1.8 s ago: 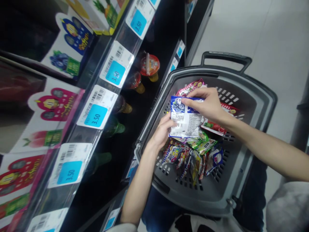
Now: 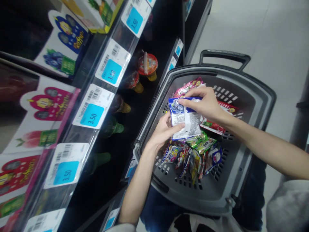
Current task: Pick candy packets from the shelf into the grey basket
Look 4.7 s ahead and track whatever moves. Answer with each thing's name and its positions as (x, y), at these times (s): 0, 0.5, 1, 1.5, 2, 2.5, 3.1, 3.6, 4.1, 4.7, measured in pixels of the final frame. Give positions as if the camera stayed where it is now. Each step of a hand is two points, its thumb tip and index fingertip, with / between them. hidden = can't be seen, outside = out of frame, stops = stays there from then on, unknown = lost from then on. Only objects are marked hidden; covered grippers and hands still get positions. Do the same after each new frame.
blue blueberry candy packet: (185, 119) (185, 119) (185, 119) (184, 118) (185, 118) (183, 119) (185, 121) (181, 126) (179, 113) (182, 113)
left hand: (188, 125)/(183, 112) (188, 126)/(182, 112) (188, 125)/(182, 112) (186, 126)/(181, 113) (179, 115)/(181, 108) (175, 109)/(179, 107) (174, 109)/(178, 109) (173, 110)/(174, 108) (162, 104)/(178, 106) (160, 105)/(183, 108)
right hand: (177, 101)/(183, 102) (176, 101)/(182, 102) (176, 102)/(182, 103) (176, 102)/(182, 103) (177, 99)/(183, 101) (177, 100)/(182, 103) (191, 99)/(184, 99) (178, 112)/(180, 109) (182, 94)/(185, 97) (183, 96)/(184, 96)

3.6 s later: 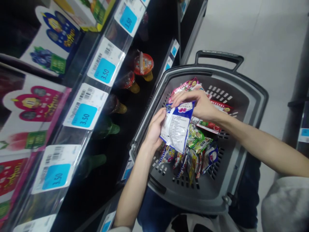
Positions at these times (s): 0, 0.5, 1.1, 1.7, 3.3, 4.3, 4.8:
blue blueberry candy packet: (177, 126) (175, 113) (178, 113) (182, 114) hidden hidden outside
left hand: (169, 110)/(171, 108) (158, 104)/(174, 106) (156, 104)/(179, 108) (160, 105)/(183, 103) (150, 101)/(177, 105) (157, 102)/(185, 109) (158, 102)/(179, 112)
right hand: (174, 112)/(176, 109) (178, 94)/(181, 97) (178, 96)/(180, 96) (181, 100)/(182, 91) outside unknown

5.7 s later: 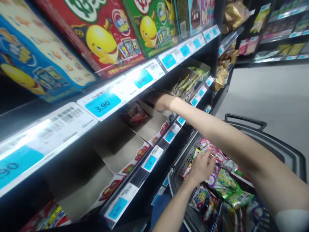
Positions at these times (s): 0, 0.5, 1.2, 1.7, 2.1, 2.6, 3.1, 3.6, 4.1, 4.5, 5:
blue blueberry candy packet: (151, 99) (164, 109) hidden hidden hidden hidden hidden hidden hidden hidden hidden
red strawberry candy packet: (250, 169) (250, 169) (250, 169) (250, 169) (250, 169) (245, 165) (244, 165) (243, 164) (241, 160) (244, 154) (237, 152)
left hand: (217, 158)/(218, 158) (215, 162)/(212, 162) (231, 189)/(227, 188) (231, 179)/(233, 171) (237, 182)/(237, 177) (236, 171)/(229, 153) (241, 179)/(241, 172) (241, 181)/(240, 172) (234, 171)/(230, 152) (247, 170)/(240, 149) (242, 164)/(246, 165)
right hand: (156, 106)/(151, 106) (181, 109)/(174, 106) (240, 151)/(235, 152) (245, 149)/(245, 151) (240, 163)/(243, 159) (233, 148)/(232, 146) (233, 150)/(230, 148) (233, 151)/(230, 149) (234, 148)/(234, 145) (245, 139)/(241, 136) (245, 142)/(248, 143)

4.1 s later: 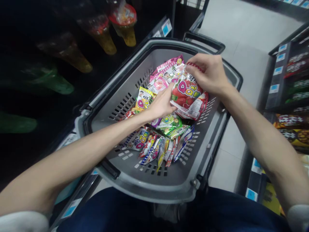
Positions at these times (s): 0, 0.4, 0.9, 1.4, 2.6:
red strawberry candy packet: (188, 91) (193, 77) (185, 78) stops
left hand: (178, 106)/(180, 85) (189, 94)/(189, 70) (186, 91)/(191, 95) (185, 91)/(191, 94) (171, 103)/(192, 77)
right hand: (182, 67)/(184, 69) (199, 51)/(196, 49) (198, 54)/(201, 61) (203, 54)/(201, 61) (206, 42)/(184, 56)

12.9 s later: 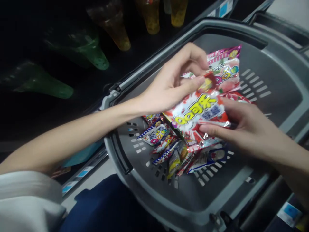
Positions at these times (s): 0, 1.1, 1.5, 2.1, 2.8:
red and white cola candy packet: (197, 112) (233, 92) (233, 89) (207, 70) (213, 89)
left hand: (205, 74)/(203, 68) (185, 113)/(212, 115) (186, 112)/(206, 113) (207, 105)/(209, 89) (202, 118)/(207, 108)
right hand: (202, 125)/(201, 106) (244, 82)/(221, 90) (243, 85)/(223, 92) (220, 122)/(211, 101) (216, 116)/(212, 111)

